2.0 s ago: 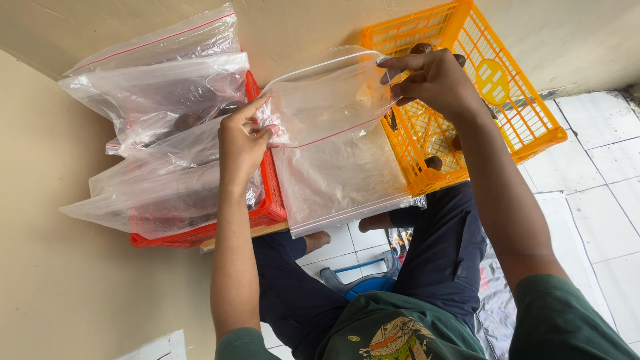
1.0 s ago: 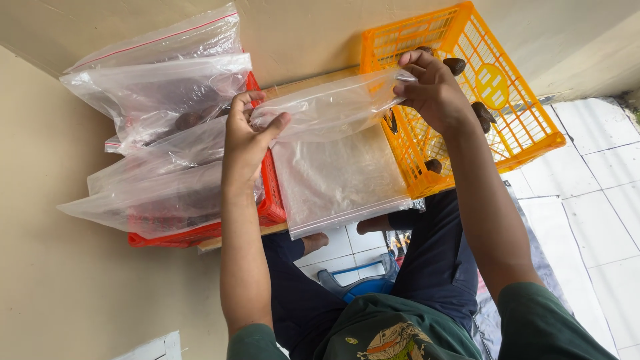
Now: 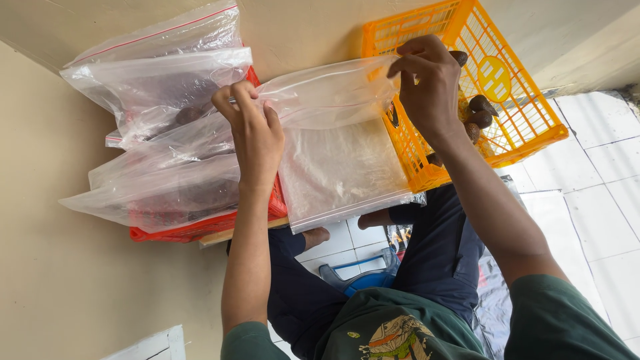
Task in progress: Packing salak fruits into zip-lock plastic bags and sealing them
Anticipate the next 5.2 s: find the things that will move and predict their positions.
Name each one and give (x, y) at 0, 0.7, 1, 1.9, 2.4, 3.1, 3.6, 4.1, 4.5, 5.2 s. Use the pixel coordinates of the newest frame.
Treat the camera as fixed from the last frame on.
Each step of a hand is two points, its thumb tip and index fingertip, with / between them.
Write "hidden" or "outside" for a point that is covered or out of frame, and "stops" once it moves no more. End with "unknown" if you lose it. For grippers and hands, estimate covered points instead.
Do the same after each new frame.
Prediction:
empty clear zip-lock bag: (328, 95) (323, 95) (329, 91) (327, 93) (344, 104) (334, 100) (339, 90) (347, 92) (349, 93) (337, 99)
left hand: (261, 110)/(259, 99) (265, 119)/(263, 88) (256, 115)/(272, 97) (251, 121)/(231, 114) (275, 110)/(271, 104) (286, 105)/(265, 97) (274, 111)/(265, 93) (286, 121)/(292, 97) (304, 132)/(325, 127) (287, 134)/(288, 105)
right hand: (407, 62)/(388, 66) (387, 84)/(376, 56) (401, 78)/(383, 54) (418, 78)/(439, 71) (423, 70)/(409, 47) (396, 100)/(400, 49) (409, 74)/(416, 52) (423, 63)/(407, 76) (414, 72)/(410, 52) (401, 93)/(390, 64)

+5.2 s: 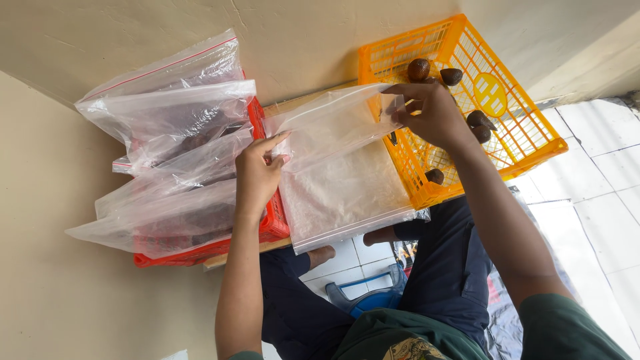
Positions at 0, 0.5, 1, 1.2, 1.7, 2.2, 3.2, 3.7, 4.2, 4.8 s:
empty clear zip-lock bag: (333, 124) (334, 129) (337, 129) (342, 126) (337, 133) (330, 136) (327, 123) (334, 120) (335, 121) (341, 137)
left hand: (286, 158)/(286, 131) (256, 152)/(246, 130) (287, 143)/(272, 133) (272, 134)/(262, 134) (283, 122)/(271, 136) (266, 160)/(251, 134) (288, 155)/(282, 138) (291, 159)/(300, 142) (292, 154)/(284, 129) (284, 166)/(282, 130)
right hand: (396, 116)/(383, 89) (419, 117)/(439, 111) (409, 113)/(401, 84) (427, 100)/(421, 85) (405, 110)/(409, 91) (413, 115)/(405, 125) (387, 129)/(381, 108) (401, 119)/(394, 93) (399, 123)/(384, 101) (404, 129)/(389, 122)

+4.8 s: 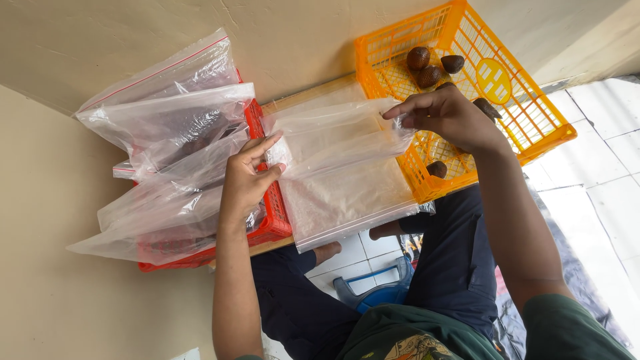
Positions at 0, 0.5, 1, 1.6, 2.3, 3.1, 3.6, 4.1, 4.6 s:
empty clear zip-lock bag: (338, 137) (348, 146) (351, 139) (352, 143) (351, 137) (340, 150) (335, 130) (330, 127) (323, 131)
left hand: (282, 168)/(278, 132) (290, 181)/(281, 137) (275, 173)/(259, 150) (289, 174)/(269, 157) (275, 170)/(252, 157) (266, 163)/(265, 149) (333, 155)/(292, 128) (315, 128)/(309, 100) (292, 141)/(292, 112)
right hand: (402, 126)/(387, 120) (423, 133)/(410, 116) (434, 130)/(459, 121) (432, 134)/(452, 122) (436, 130)/(464, 123) (407, 141)/(400, 115) (371, 120)/(377, 86) (330, 142)/(365, 84) (355, 134)/(368, 98)

